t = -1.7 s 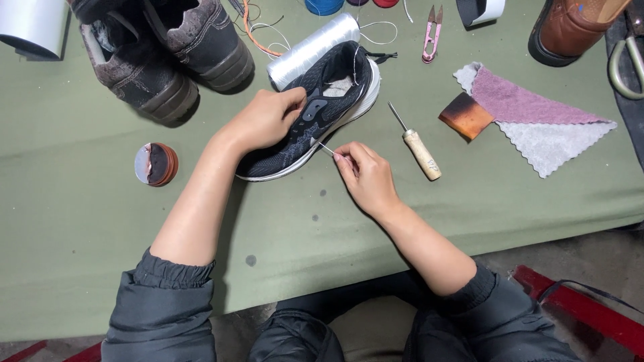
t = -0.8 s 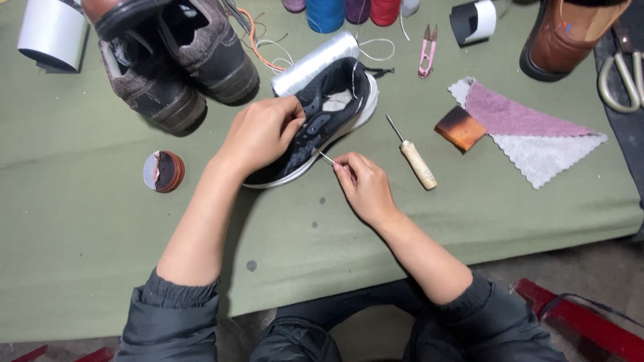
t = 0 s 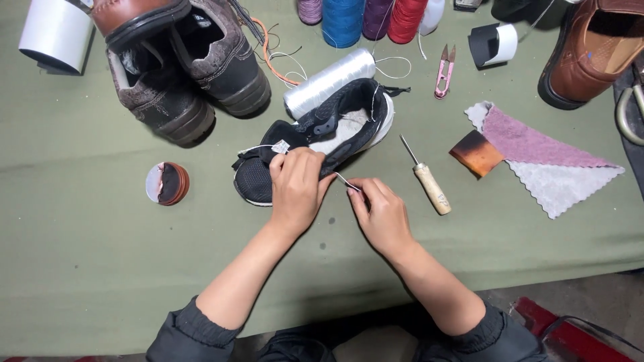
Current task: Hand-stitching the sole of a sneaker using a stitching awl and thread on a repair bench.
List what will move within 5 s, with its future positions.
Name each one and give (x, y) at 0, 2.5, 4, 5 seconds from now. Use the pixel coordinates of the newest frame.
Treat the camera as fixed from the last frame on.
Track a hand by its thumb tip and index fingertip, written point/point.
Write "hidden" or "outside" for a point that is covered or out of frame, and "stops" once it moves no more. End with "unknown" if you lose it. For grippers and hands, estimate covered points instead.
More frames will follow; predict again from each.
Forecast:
black sneaker with white swoosh and loose laces: (317, 141) (329, 140) (337, 156) (343, 144)
wooden-handled stitching awl: (429, 182) hidden (395, 190) (369, 193)
white stitching thread: (346, 182) (363, 217) stops
left hand: (336, 171)/(323, 159) (344, 167)/(334, 140) (325, 156)/(321, 162) (317, 158)/(320, 158)

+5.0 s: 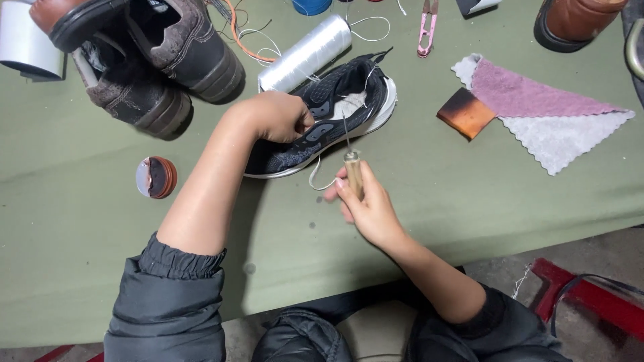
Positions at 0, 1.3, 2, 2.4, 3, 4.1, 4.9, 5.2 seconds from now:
black sneaker with white swoosh and loose laces: (320, 119) (320, 122) (317, 123) (310, 123) (314, 128) (343, 100) (308, 148) (309, 146)
wooden-handled stitching awl: (352, 167) (363, 190) (362, 188) (362, 186) (520, 121) outside outside outside
left hand: (295, 137)/(299, 137) (298, 137)/(300, 135) (302, 135)/(304, 134) outside (351, 156)/(314, 102) (356, 133)/(396, 130) (327, 175)/(330, 158) (207, 139)/(148, 98)
right hand: (337, 181)/(338, 175) (362, 195)/(360, 180) (361, 195)/(359, 180) (364, 193)/(364, 179) (509, 140)/(515, 125) outside outside outside

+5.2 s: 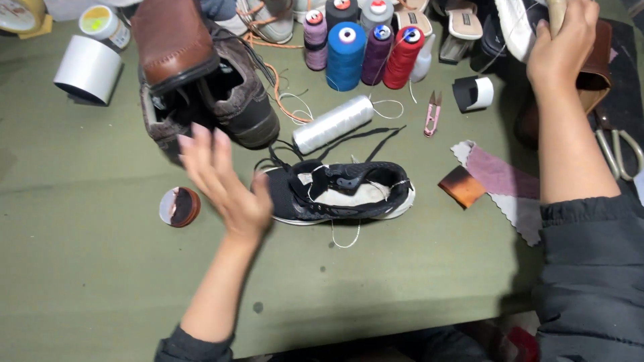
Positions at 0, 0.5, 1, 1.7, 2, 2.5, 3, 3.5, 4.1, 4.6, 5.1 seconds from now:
black sneaker with white swoosh and loose laces: (334, 193) (334, 193) (332, 204) (337, 212) (337, 191) (332, 225) (338, 243) (337, 215) (333, 190) stops
wooden-handled stitching awl: (556, 14) (527, 93) (416, 259) (413, 265) (419, 254) (420, 284) (399, 283) (425, 261) (418, 259) (398, 260) (373, 260)
black sneaker with white sole: (521, 26) (535, 49) hidden hidden hidden hidden hidden hidden hidden hidden hidden
left hand: (263, 178)/(222, 139) (299, 172)/(283, 147) (356, 222)/(348, 222) (354, 222)/(342, 182) (342, 212)/(331, 191) (348, 267)/(340, 269) (350, 274)/(344, 269) (349, 221)/(344, 195) (339, 193)/(327, 194) (335, 218)/(323, 201) (335, 192)/(313, 201)
right hand: (542, 25)/outside (505, 101)/(515, 83) (401, 254)/(400, 238) (401, 265)/(395, 255) (405, 254)/(405, 246) (411, 283)/(400, 280) (389, 284)/(381, 264) (409, 256)/(400, 239) (402, 254)/(401, 245) (385, 261)/(386, 242) (363, 260)/(359, 242)

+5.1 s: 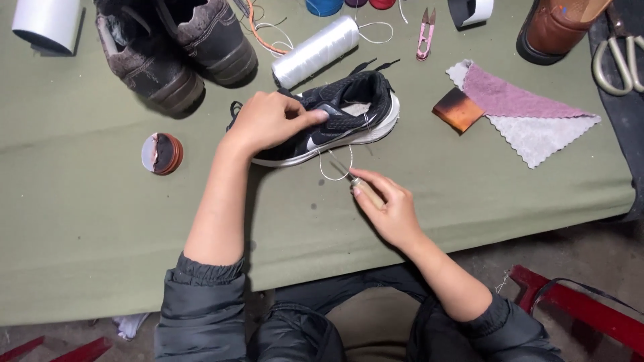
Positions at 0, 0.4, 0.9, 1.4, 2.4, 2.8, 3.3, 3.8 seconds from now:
wooden-handled stitching awl: (365, 190) (362, 187) (359, 185) (359, 182) (348, 171) (344, 169) stops
left hand: (320, 119)/(299, 133) (323, 132)/(311, 127) (323, 131)/(313, 125) (325, 131)/(313, 126) (325, 139)/(311, 137) (325, 136)/(312, 137) (325, 136)/(314, 138) (323, 135)/(307, 138)
right hand: (355, 191)/(350, 173) (355, 188)/(348, 171) (353, 185)/(346, 169) (352, 183)/(344, 167) (345, 171)/(340, 160) (345, 172)/(339, 159) (345, 170)/(335, 157) (347, 165)/(331, 148)

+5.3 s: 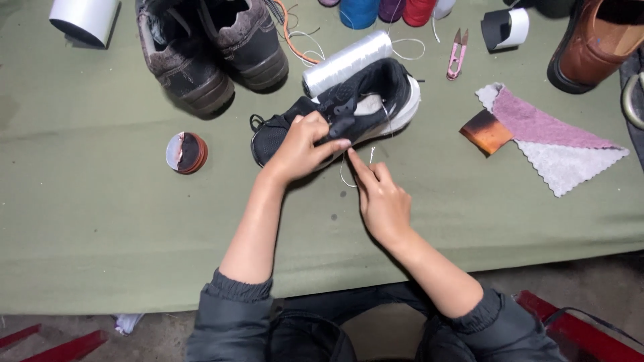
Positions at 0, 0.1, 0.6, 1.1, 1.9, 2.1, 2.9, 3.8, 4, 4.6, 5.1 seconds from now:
black sneaker with white swoosh and loose laces: (338, 116) (338, 121) (344, 155) (349, 160) (348, 165) (351, 159) (340, 129) (340, 123) (342, 130) (349, 168) (356, 178)
wooden-handled stitching awl: (368, 173) (373, 179) hidden hidden hidden hidden (374, 192) (367, 182) (371, 183) hidden hidden
left hand: (348, 147)/(326, 149) (349, 164)/(331, 158) (321, 202)/(325, 188) (333, 195)/(325, 182) (327, 187)/(325, 184) (328, 187)/(325, 185) (333, 174)/(335, 156) (331, 172)/(332, 160) (337, 177)/(335, 165) (316, 205)/(325, 198) (327, 192)/(324, 195)
right hand: (362, 183)/(349, 155) (361, 185)/(354, 163) (372, 204)/(379, 210) (383, 207)/(392, 217) (377, 204)/(385, 210) (376, 204)/(383, 208) (367, 191)/(363, 172) (360, 182)/(355, 162) (365, 184)/(362, 164) (361, 207)/(381, 219) (365, 209)/(383, 218)

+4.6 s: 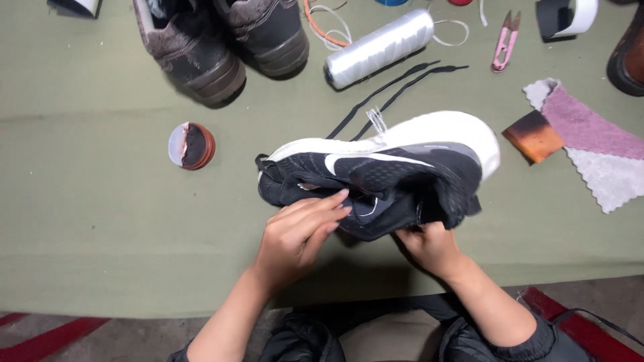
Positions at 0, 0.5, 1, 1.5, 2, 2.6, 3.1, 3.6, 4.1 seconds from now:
black sneaker with white swoosh and loose laces: (376, 173) (379, 180) (378, 181) (378, 191) (374, 183) (377, 194) (376, 196) (380, 200) (376, 153)
left hand: (343, 224)/(352, 214) (350, 200)/(345, 201) (338, 197)/(340, 202) (331, 200)/(337, 210) (331, 196)/(330, 203) (336, 194)/(334, 212) (336, 197)/(338, 209) (342, 213)/(344, 224) (370, 160)/(368, 172)
right hand: (383, 212)/(406, 228) (385, 211)/(405, 222) (399, 207)/(412, 214) (399, 208)/(412, 213) (399, 211)/(411, 214) (399, 212)/(409, 213) (399, 214)/(408, 214) (393, 214)/(404, 212) (391, 206)/(390, 194)

